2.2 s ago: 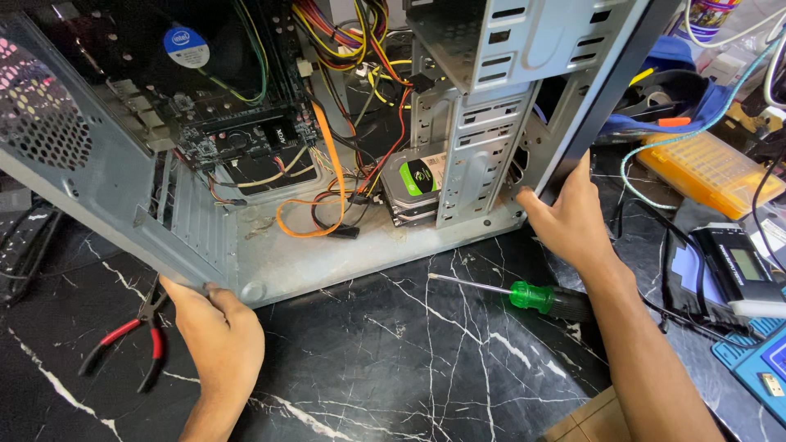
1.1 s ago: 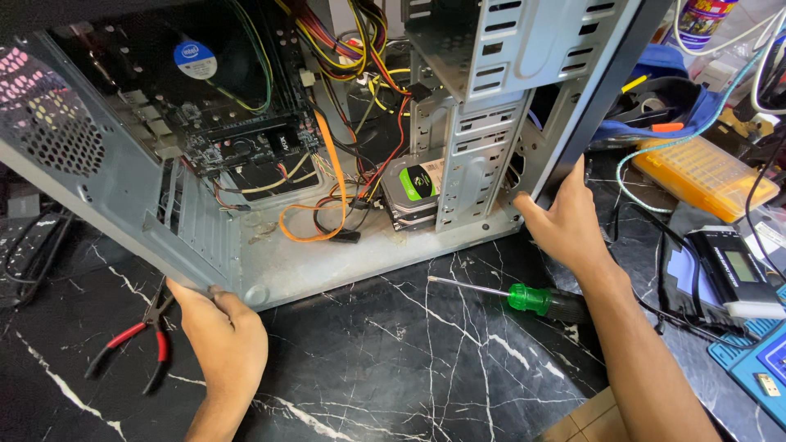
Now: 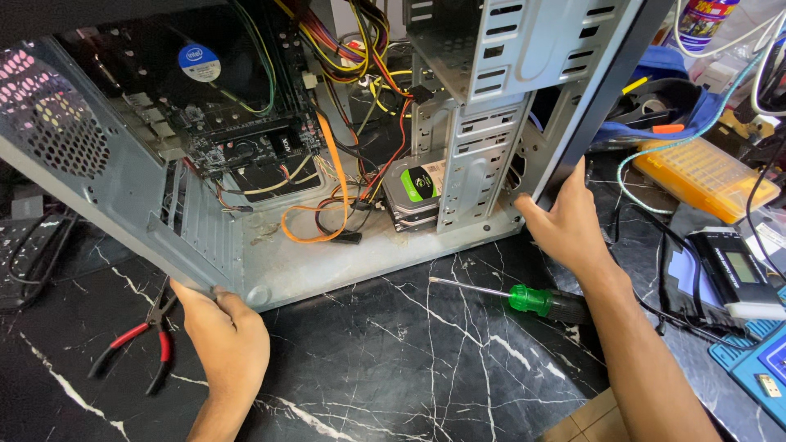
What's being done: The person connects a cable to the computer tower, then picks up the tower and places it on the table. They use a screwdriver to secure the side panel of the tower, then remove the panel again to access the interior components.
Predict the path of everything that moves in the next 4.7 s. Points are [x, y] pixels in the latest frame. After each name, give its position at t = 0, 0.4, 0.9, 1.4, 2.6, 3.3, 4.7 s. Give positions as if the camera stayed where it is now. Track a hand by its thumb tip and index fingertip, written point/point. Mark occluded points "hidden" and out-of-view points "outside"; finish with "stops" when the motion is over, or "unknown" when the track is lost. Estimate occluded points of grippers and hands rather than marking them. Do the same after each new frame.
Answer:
left hand: [218, 299]/[200, 275] [217, 299]/[204, 280] [217, 299]/[202, 278] [401, 254]/[403, 216] [483, 119]/[505, 137] [430, 171]/[446, 158] [416, 274]/[367, 232]

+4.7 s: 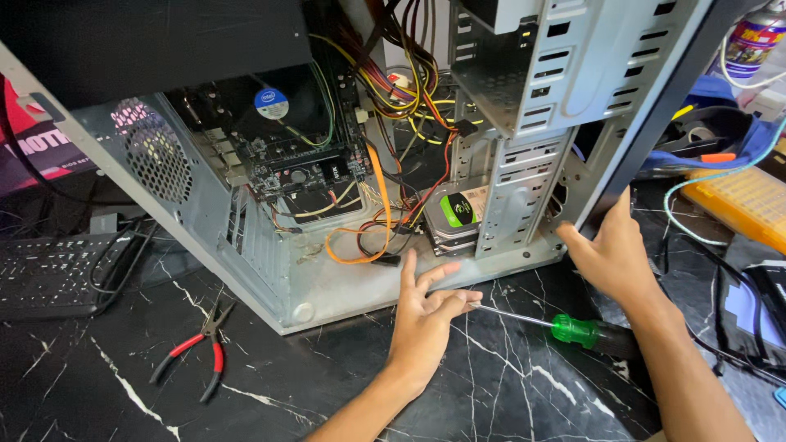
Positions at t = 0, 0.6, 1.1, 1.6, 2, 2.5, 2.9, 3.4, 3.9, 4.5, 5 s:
left hand: [460, 299]/[409, 256] [462, 300]/[425, 253] [465, 302]/[431, 250] stops

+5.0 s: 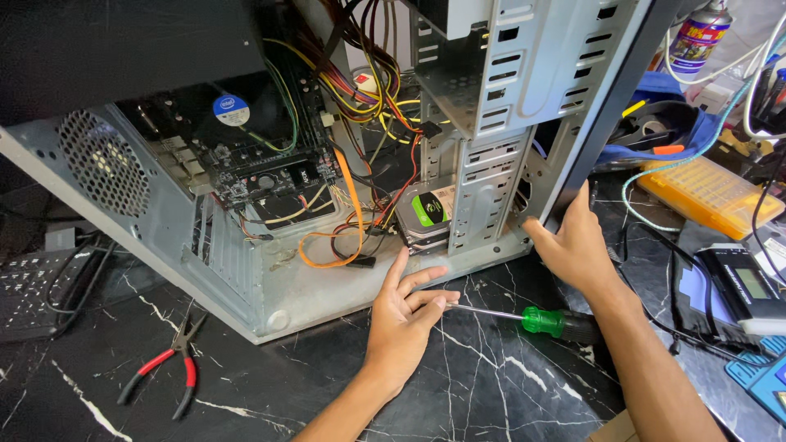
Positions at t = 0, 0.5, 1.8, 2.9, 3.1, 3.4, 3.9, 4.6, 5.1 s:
left hand: [440, 306]/[405, 252] [440, 307]/[405, 253] [437, 311]/[429, 265] [270, 358]/[218, 314] [270, 361]/[224, 311] [271, 359]/[225, 311] [194, 352]/[176, 322] outside/[51, 13] outside
right hand: [533, 227]/[558, 193] [532, 228]/[558, 191] [521, 235]/[594, 192] [288, 349]/[284, 326] [293, 348]/[286, 319] [296, 352]/[287, 333] [283, 327]/[277, 319] [138, 106]/outside [171, 23]/outside

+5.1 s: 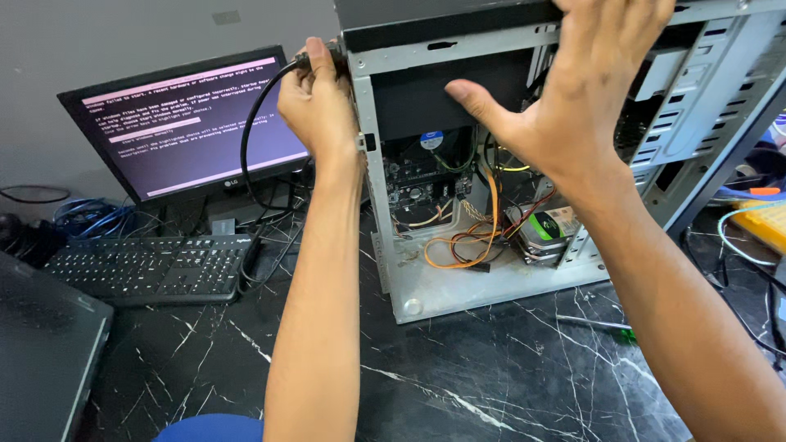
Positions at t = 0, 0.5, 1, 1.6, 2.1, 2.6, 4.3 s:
black power cable: [244, 141] [245, 139] [205, 149] [204, 248] [188, 265] stops
VGA cable with blue plug: [339, 151] [339, 151] [339, 151] [339, 151] [339, 151] [344, 145] [179, 431]
left hand: [313, 46]/[327, 57] [313, 46]/[332, 55] [252, 76]/[271, 83] [221, 272]/[209, 285] [352, 181]/[349, 182] [333, 142]/[344, 147] [252, 373]/[208, 361]
right hand: [447, 84]/outside [452, 74]/[549, 3] [457, 68]/outside [460, 67]/outside [416, 109]/outside [400, 145]/outside unknown

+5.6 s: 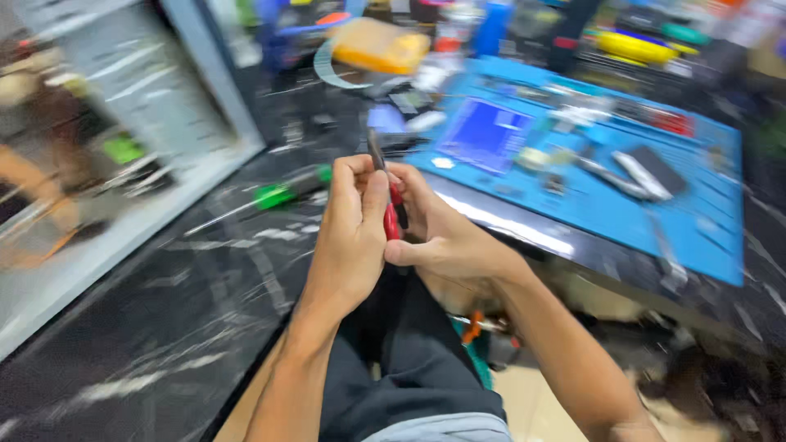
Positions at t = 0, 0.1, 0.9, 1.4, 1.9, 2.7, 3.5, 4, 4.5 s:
open black and grey computer tower: [98, 153] [98, 153] [98, 153] [98, 153] [98, 153] [98, 153] outside [9, 113] outside
red-handled pliers: [386, 203] [478, 202] [770, 263] hidden hidden hidden hidden hidden hidden
left hand: [373, 186]/[377, 182] [472, 185]/[479, 186] [681, 266]/[689, 240] [330, 178]/[334, 163] [107, 229]/[111, 233] [109, 212]/[108, 210] outside outside outside
right hand: [367, 257]/[359, 175] [454, 264]/[463, 170] [735, 255]/[777, 251] [349, 193]/[350, 171] [171, 229]/[152, 211] [173, 218]/[151, 200] outside outside outside

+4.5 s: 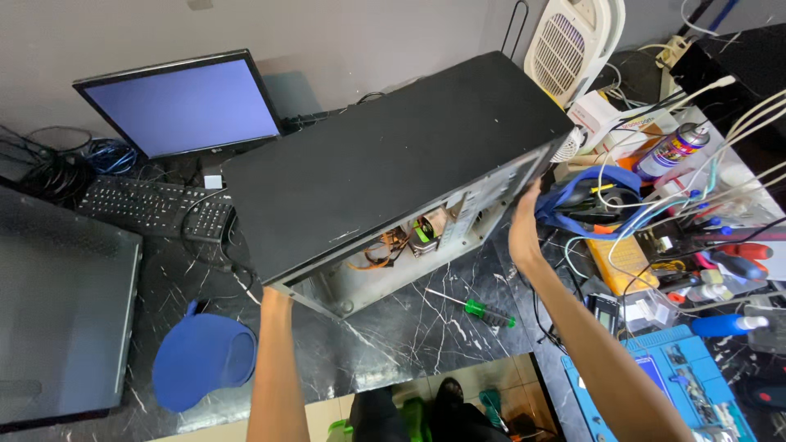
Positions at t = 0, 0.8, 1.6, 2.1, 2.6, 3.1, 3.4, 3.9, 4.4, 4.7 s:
open black and grey computer tower: [399, 184] [379, 178] [417, 189] stops
dark glass side panel: [64, 307] [64, 307] [64, 307] outside [35, 308] [71, 287] [107, 223] [213, 181] [303, 142] [303, 152]
left hand: [255, 207]/[276, 197] [303, 314]/[291, 303] [127, 342]/[109, 346] outside outside [7, 417]/outside [28, 395]/[17, 381] [77, 274]/[90, 257] [231, 258]/[241, 267] [200, 265]/[228, 224]
right hand: [536, 196]/[539, 182] [473, 91]/[446, 90] [99, 386]/[99, 311] outside/[5, 250] outside outside outside outside/[63, 117] [99, 167]/[139, 158] [174, 165]/[207, 139]

